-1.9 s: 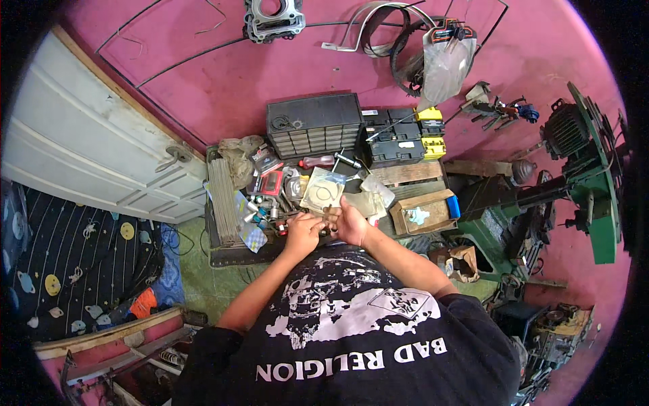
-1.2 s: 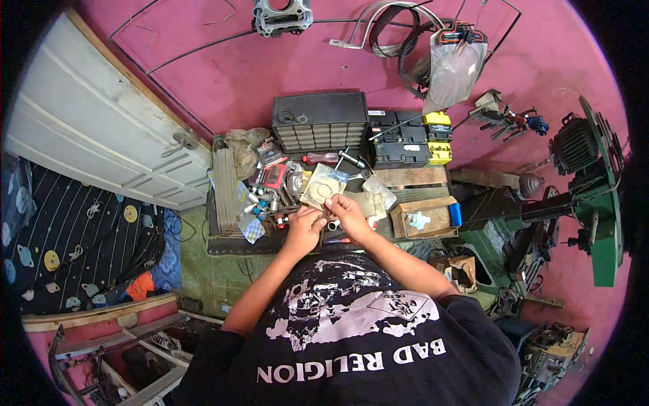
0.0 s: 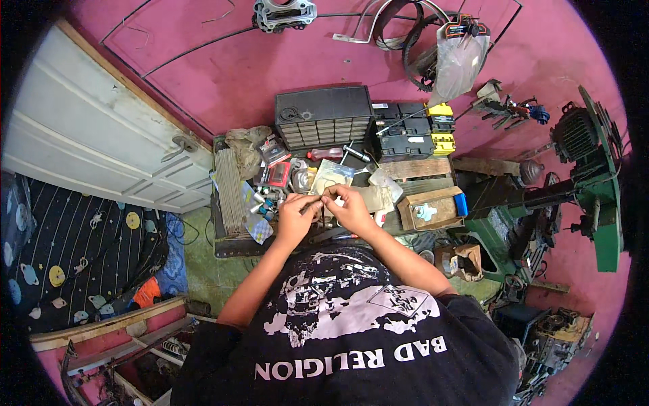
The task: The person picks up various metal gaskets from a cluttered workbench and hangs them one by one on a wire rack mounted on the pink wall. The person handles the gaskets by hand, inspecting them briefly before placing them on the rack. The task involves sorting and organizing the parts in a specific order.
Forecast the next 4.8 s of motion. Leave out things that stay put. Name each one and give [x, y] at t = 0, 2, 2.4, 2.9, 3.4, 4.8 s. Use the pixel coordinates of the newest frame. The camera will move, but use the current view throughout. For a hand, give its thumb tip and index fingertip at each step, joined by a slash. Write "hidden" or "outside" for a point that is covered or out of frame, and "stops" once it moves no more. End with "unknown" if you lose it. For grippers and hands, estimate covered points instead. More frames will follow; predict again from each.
thin brownish-gray strip: [322, 208] [309, 199] [308, 191] [307, 190] [310, 194] [318, 213]
left hand: [320, 205]/[318, 198] [305, 184]/[309, 181] [302, 185]/[305, 180] [307, 191]/[306, 187] [310, 197]/[307, 197] [310, 222]/[307, 219]
right hand: [325, 199]/[325, 197] [314, 184]/[314, 180] [321, 181]/[318, 181] [313, 188]/[316, 183] [313, 187]/[311, 191] [325, 205]/[328, 205]

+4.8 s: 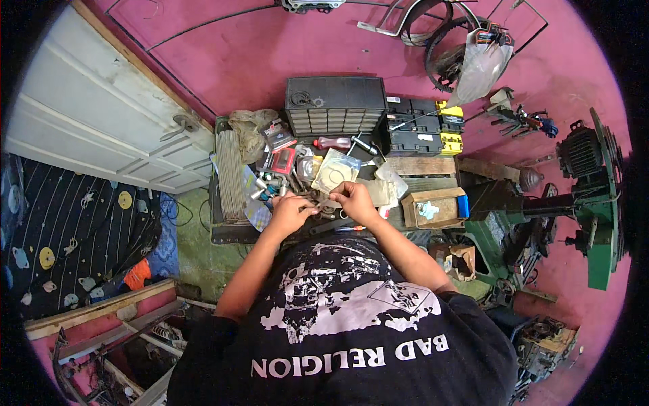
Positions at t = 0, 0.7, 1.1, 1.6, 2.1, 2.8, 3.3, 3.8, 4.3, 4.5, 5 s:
thin brownish-gray strip: [322, 204] [314, 227] [315, 227] [315, 228] [309, 232] [293, 233] [268, 215] [276, 213] [282, 208] [288, 204] [304, 209]
blue checkered flat packet: [260, 216] [260, 216] [260, 216] [260, 216] [260, 216] [260, 216] [247, 199] [252, 201] [249, 201] [250, 202] [258, 216]
left hand: [314, 212]/[310, 209] [296, 231]/[290, 229] [296, 230]/[292, 230] [299, 232]/[294, 230] [301, 234]/[296, 231] [281, 228]/[277, 223] [260, 222]/[259, 213] [267, 220]/[268, 213] [276, 214]/[276, 208] [286, 210]/[284, 205] [305, 212]/[301, 208]
right hand: [331, 196]/[333, 196] [336, 225]/[336, 224] [336, 224]/[337, 223] [335, 227]/[335, 225] [320, 232]/[319, 229] [306, 233]/[312, 228] [282, 215]/[282, 212] [288, 217]/[287, 211] [290, 208]/[289, 203] [295, 205]/[293, 201] [309, 209]/[311, 208]

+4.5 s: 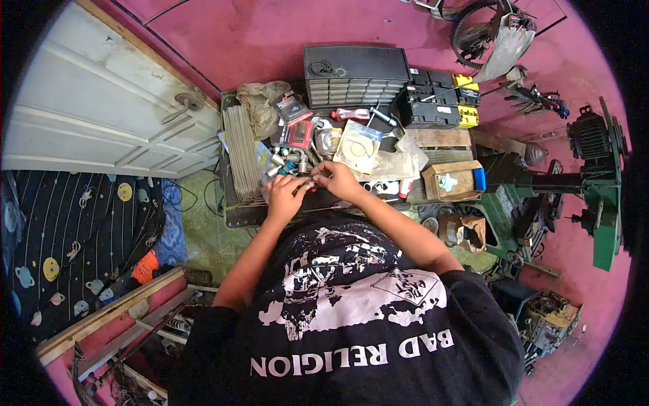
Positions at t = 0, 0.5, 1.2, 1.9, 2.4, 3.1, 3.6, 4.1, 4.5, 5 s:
thin brownish-gray strip: [309, 181] [331, 185] [354, 185] [370, 180] [376, 186] [380, 199] [380, 200] [383, 189] [388, 179] [390, 177]
blue checkered flat packet: [267, 181] [276, 195] stops
left hand: [308, 187]/[305, 181] [332, 188]/[328, 184] [351, 186]/[349, 186] [370, 181]/[368, 176] [373, 188]/[372, 181] [378, 185]/[375, 189] [378, 181]/[376, 185] [388, 185]/[380, 181] stops
right hand: [316, 180]/[315, 177] [337, 185]/[338, 183] [358, 185]/[357, 182] [374, 182]/[374, 177] [379, 186]/[380, 183] [383, 183]/[384, 183] [392, 175]/[388, 175] [394, 172]/[390, 170] [404, 162]/[391, 164] [398, 169]/[392, 165]

